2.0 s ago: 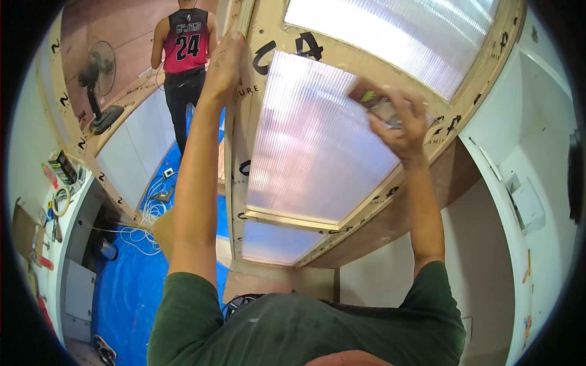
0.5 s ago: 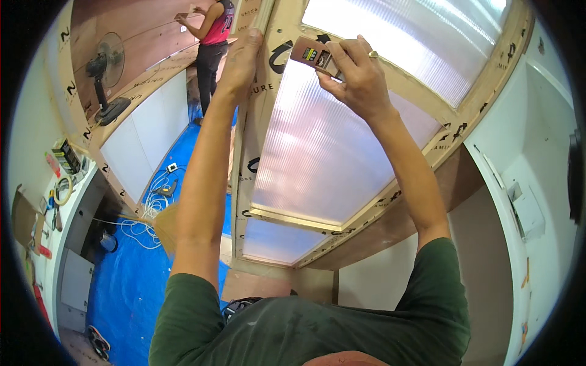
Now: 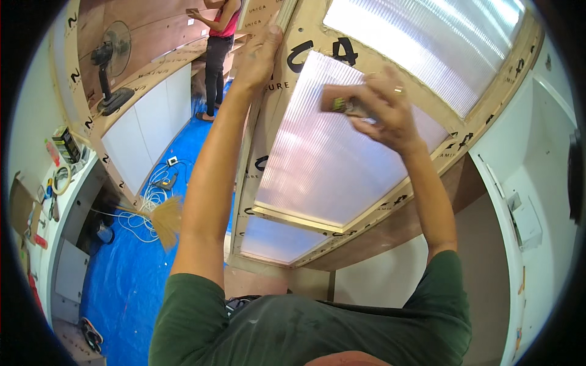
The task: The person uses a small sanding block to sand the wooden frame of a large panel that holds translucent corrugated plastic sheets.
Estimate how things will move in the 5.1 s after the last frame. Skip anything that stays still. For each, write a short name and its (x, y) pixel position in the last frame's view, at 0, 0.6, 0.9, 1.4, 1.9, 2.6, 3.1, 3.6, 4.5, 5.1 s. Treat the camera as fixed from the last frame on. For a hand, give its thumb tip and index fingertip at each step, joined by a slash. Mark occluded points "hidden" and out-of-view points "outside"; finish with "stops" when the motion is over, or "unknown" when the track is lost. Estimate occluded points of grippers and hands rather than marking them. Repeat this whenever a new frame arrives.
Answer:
small wooden sanding block with yellow-black label: (347, 102) (371, 81) (344, 65) (308, 54) (371, 77) (324, 57) (291, 79) (386, 94) (355, 68) (317, 53)
left hand: (277, 28)/(278, 24) (277, 26)/(283, 29) (276, 26)/(285, 27) (275, 26)/(288, 27) (277, 27)/(283, 24) (278, 28)/(285, 26) (273, 27)/(285, 35) (265, 27)/(273, 28) (272, 27)/(277, 21) (275, 26)/(283, 24)
right hand: (354, 112)/(354, 88) (370, 95)/(381, 71) (348, 81)/(356, 58) (319, 67)/(316, 45) (377, 90)/(380, 63) (335, 68)/(334, 47) (308, 79)/(294, 68) (381, 106)/(397, 85) (358, 84)/(369, 61) (324, 67)/(323, 41)

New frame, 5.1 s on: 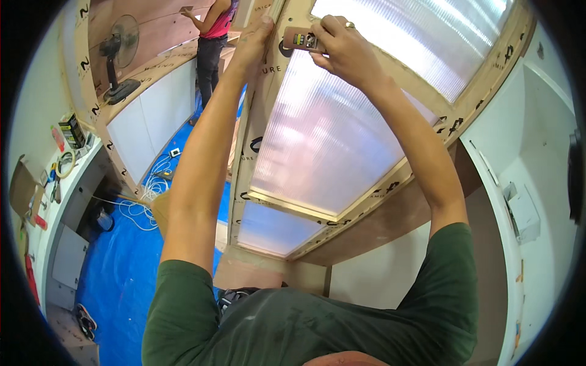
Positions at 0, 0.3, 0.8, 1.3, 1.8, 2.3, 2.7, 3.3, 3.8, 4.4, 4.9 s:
small wooden sanding block with yellow-black label: (306, 40) (283, 77) (287, 107) (278, 100) (279, 93) (295, 56) (290, 109) (262, 117) (268, 92) (280, 55) (322, 65)
left hand: (269, 17)/(278, 17) (268, 18)/(279, 23) (260, 17)/(271, 17) (270, 19)/(281, 22) (271, 18)/(283, 20) (271, 19)/(284, 23) (266, 129)/(264, 88) (268, 126)/(251, 103) (276, 101)/(258, 83) (285, 66)/(275, 41) (301, 71)/(322, 47)
right hand: (313, 53)/(311, 29) (302, 72)/(291, 66) (273, 118)/(294, 106) (262, 105)/(286, 105) (264, 96)/(285, 98) (278, 59)/(303, 66) (272, 107)/(293, 111) (362, 99)/(378, 83) (397, 89)/(411, 69) stops

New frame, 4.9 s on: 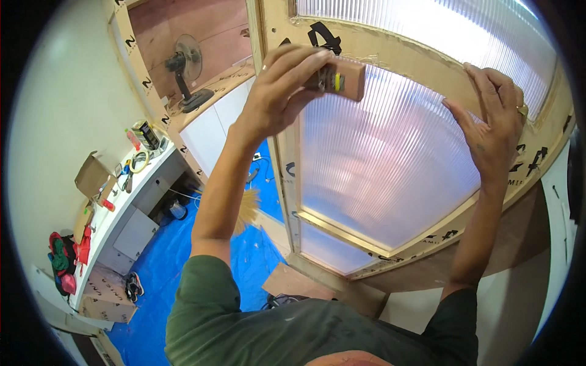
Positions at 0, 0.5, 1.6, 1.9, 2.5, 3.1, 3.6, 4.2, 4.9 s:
small wooden sanding block with yellow-black label: (331, 78) (285, 75) (288, 70) (291, 59) (325, 51) (403, 173) (278, 67) (306, 54) (440, 206)
left hand: (311, 89)/(318, 54) (292, 91)/(268, 67) (297, 85)/(279, 60) (297, 79)/(287, 49) (307, 69)/(331, 48) (373, 163)/(401, 161) (276, 84)/(268, 50) (296, 71)/(304, 38) (419, 199)/(445, 189)
right hand: (450, 105)/(467, 67) (449, 104)/(467, 66) (454, 104)/(470, 68) (454, 105)/(469, 68) (452, 104)/(469, 68) (455, 105)/(467, 68) (453, 104)/(465, 65) (457, 102)/(473, 63) (503, 116)/(513, 83)

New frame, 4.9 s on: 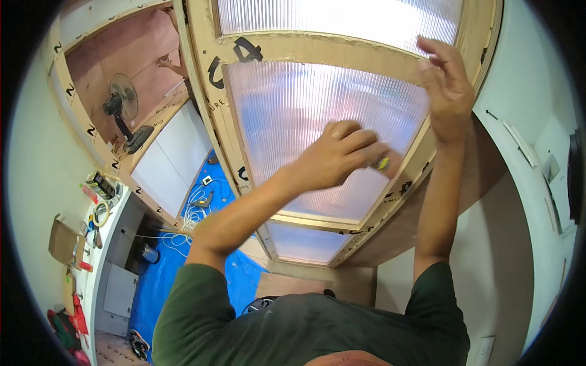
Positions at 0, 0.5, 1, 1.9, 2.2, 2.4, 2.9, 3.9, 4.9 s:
small wooden sanding block with yellow-black label: (383, 161) (253, 242) (231, 256) (221, 262) (219, 261) (223, 260) (226, 264) stops
left hand: (362, 161)/(382, 145) (253, 249)/(255, 231) (230, 261)/(233, 247) (220, 266)/(222, 253) (218, 266)/(218, 254) (221, 265)/(222, 254) (225, 268)/(226, 257) stops
right hand: (412, 69)/(414, 41) (304, 68)/(310, 60) (312, 51)/(319, 50) (267, 77)/(277, 63) (286, 63)/(292, 55) (284, 51)/(292, 48) (270, 59)/(275, 52) (237, 62)/(236, 58) (217, 100)/(228, 73)

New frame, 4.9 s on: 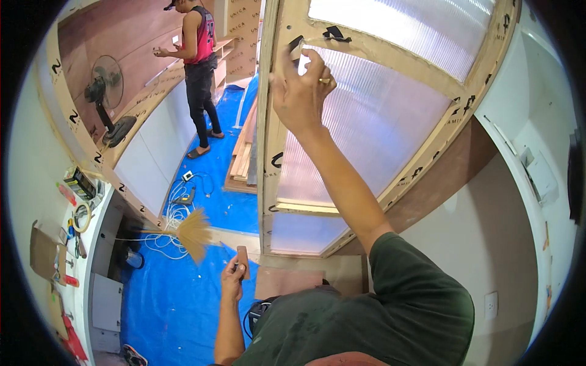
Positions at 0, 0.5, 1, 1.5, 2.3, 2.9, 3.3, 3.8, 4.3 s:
small wooden sanding block with yellow-black label: (243, 263) (238, 262) (236, 266) (243, 259) (240, 262) (260, 253) (267, 253) (278, 244) (281, 246)
left hand: (244, 266)/(241, 256) (239, 265)/(236, 255) (237, 269)/(235, 259) (243, 263)/(242, 253) (241, 266)/(239, 255) (261, 257)/(260, 247) (268, 256)/(266, 246) (279, 247)/(277, 237) (283, 249)/(281, 239)
right hand: (274, 81)/(290, 56) (300, 46)/(305, 51) (328, 55)/(329, 49) (327, 56)/(331, 66) (391, 66)/(384, 72) (385, 68)/(389, 64) (403, 61)/(404, 60) (390, 73)/(395, 69) (400, 79)/(407, 70)

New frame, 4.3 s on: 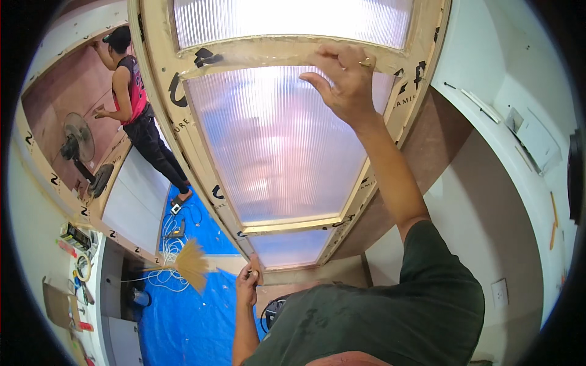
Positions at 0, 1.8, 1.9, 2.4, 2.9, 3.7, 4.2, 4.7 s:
small wooden sanding block with yellow-black label: (255, 270) (274, 260) (274, 259) (271, 262) (272, 263) (278, 190) (277, 214) (260, 243)
left hand: (257, 273)/(254, 262) (275, 262)/(272, 251) (275, 262)/(272, 251) (274, 266)/(270, 254) (275, 267)/(272, 255) (282, 210)/(274, 179) (282, 233)/(275, 200) (269, 258)/(259, 232)
right hand: (306, 72)/(312, 59) (370, 96)/(385, 74) (376, 96)/(391, 76) (379, 104)/(393, 84) (373, 103)/(389, 80) (364, 77)/(369, 69) (363, 72)/(370, 70) (364, 66)/(369, 64)

